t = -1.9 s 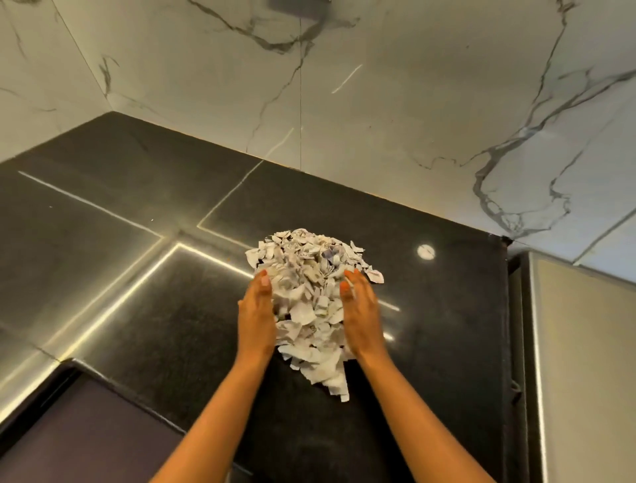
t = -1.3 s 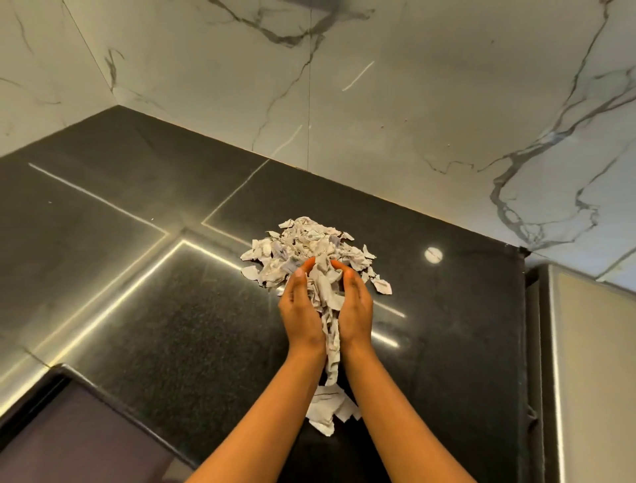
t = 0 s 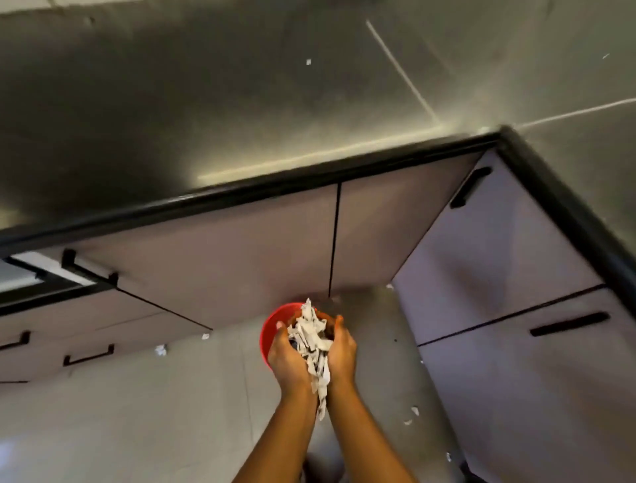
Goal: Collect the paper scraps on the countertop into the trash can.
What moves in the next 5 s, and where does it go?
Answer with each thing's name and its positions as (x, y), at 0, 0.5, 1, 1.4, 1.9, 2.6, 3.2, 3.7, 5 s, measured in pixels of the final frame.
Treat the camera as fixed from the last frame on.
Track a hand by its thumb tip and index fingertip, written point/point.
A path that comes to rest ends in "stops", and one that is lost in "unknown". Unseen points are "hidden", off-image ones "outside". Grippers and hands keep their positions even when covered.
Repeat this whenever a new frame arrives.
bunch of white paper scraps: (312, 344) (305, 346) (299, 348) (299, 348) hidden hidden hidden hidden hidden

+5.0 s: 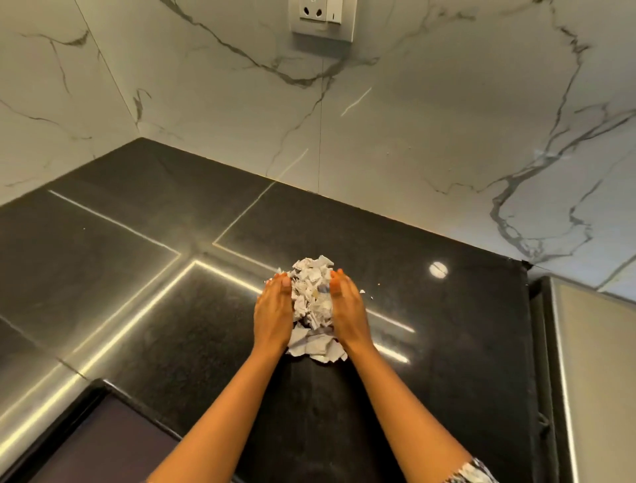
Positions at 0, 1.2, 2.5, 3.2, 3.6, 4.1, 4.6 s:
bunch of white paper scraps: (312, 302) (278, 313) outside hidden hidden hidden hidden
left hand: (285, 275)/(287, 272) (247, 297)/(256, 279) outside outside (320, 422)/(285, 369) (307, 303)/(286, 273) (293, 269)/(285, 252)
right hand: (335, 273)/(331, 267) (299, 293)/(282, 282) outside outside (337, 410)/(378, 358) (332, 297)/(358, 273) (335, 255)/(340, 249)

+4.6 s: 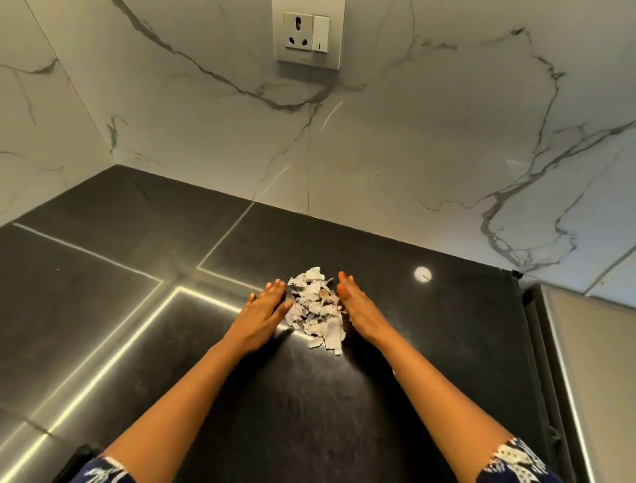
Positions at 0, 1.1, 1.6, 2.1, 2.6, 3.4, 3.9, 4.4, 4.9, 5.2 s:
bunch of white paper scraps: (315, 309) (322, 365) (315, 356) (316, 353) (307, 368) outside outside hidden hidden hidden
left hand: (293, 300)/(281, 280) (283, 338)/(300, 320) (281, 322)/(310, 316) (271, 333)/(304, 320) (234, 369)/(273, 337) outside outside outside outside/(246, 473) (314, 398)/(272, 361)
right hand: (335, 282)/(338, 273) (368, 343)/(354, 323) (345, 322)/(321, 318) (361, 327)/(325, 323) (358, 328)/(317, 331) outside outside outside outside/(351, 428) (318, 385)/(358, 334)

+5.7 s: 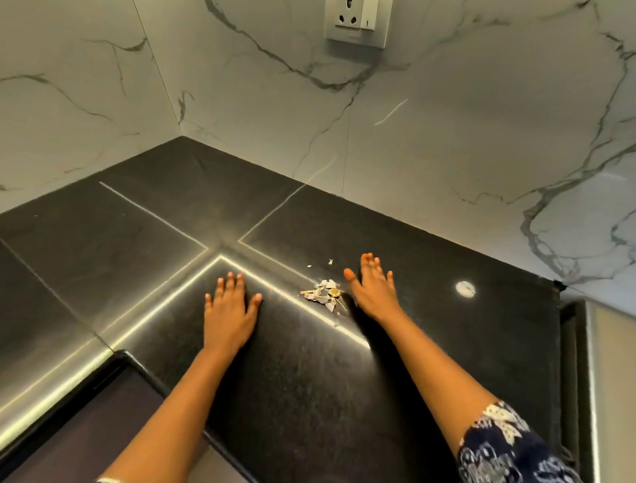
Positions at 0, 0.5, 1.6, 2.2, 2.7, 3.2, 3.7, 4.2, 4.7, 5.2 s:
small bunch of white and yellowish paper bits: (326, 295) hidden (313, 423) (306, 462) (292, 445) (287, 459) (270, 448) (274, 451) (268, 462) outside
left hand: (258, 292)/(241, 272) (258, 294)/(253, 274) (238, 423)/(252, 369) outside/(195, 444) outside/(225, 458) outside/(230, 482) outside/(233, 479) outside/(232, 481) outside/(220, 470) outside/(216, 466)
right hand: (346, 271)/(364, 253) (304, 332)/(291, 310) (318, 375)/(333, 340) (365, 443)/(365, 400) (300, 450)/(299, 403) outside/(299, 458) outside outside/(230, 464) outside/(291, 401) outside/(227, 475)

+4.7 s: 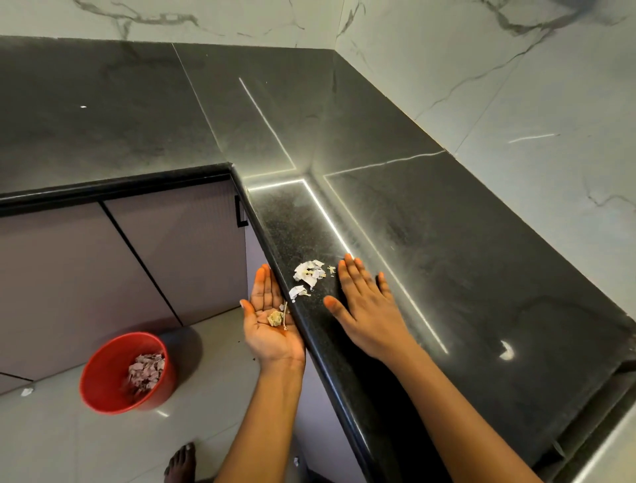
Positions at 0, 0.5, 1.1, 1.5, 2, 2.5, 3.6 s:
small bunch of white and yellowish paper bits: (308, 276) (276, 301) (279, 311) (278, 311) (260, 324) (102, 373) (125, 366)
left hand: (246, 300)/(267, 269) (247, 289)/(269, 260) (250, 302)/(269, 270) (252, 300)/(272, 271) (233, 313)/(251, 286) (82, 366)/(97, 341) (112, 371)/(112, 365)
right hand: (331, 298)/(340, 257) (287, 299)/(278, 263) (312, 335)/(323, 282) (304, 325)/(308, 275) (319, 278)/(277, 271) (158, 335)/(141, 333) (120, 377)/(135, 363)

